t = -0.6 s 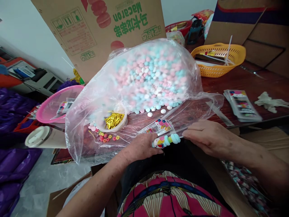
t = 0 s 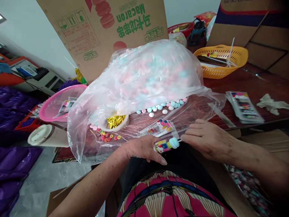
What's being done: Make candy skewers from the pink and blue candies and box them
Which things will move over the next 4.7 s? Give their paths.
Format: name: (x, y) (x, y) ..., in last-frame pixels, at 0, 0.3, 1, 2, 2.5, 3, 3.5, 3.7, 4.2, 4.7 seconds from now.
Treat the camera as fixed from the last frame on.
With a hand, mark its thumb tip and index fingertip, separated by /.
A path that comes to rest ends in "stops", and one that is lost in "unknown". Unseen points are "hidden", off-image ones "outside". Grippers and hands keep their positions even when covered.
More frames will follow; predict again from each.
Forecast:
candy skewer on white stick: (171, 144) (166, 143) (153, 150) (126, 170) (116, 153) (109, 157) (106, 160) (104, 160) (103, 142) (146, 145)
printed clear candy wrapper: (162, 147) (165, 144) (149, 154) (124, 175) (116, 154) (109, 165) (106, 166) (105, 166) (104, 151) (146, 153)
gold twist tie: hidden hidden hidden hidden hidden hidden hidden hidden (109, 138) (144, 134)
left hand: (169, 166)/(162, 155) (170, 155)/(165, 147) (153, 154)/(156, 155) (138, 161)/(134, 166) (114, 156)/(120, 155) (107, 150)/(116, 152) (105, 150)/(111, 153) (103, 150)/(110, 153) (104, 143)/(107, 140) (148, 136)/(150, 139)
right hand: (189, 140)/(184, 145) (178, 142)/(176, 145) (168, 139)/(170, 145) (136, 154)/(134, 156) (110, 139)/(119, 143) (117, 119)/(119, 121) (119, 122)/(119, 124) (114, 121)/(116, 123) (112, 136)/(114, 141) (153, 139)/(141, 133)

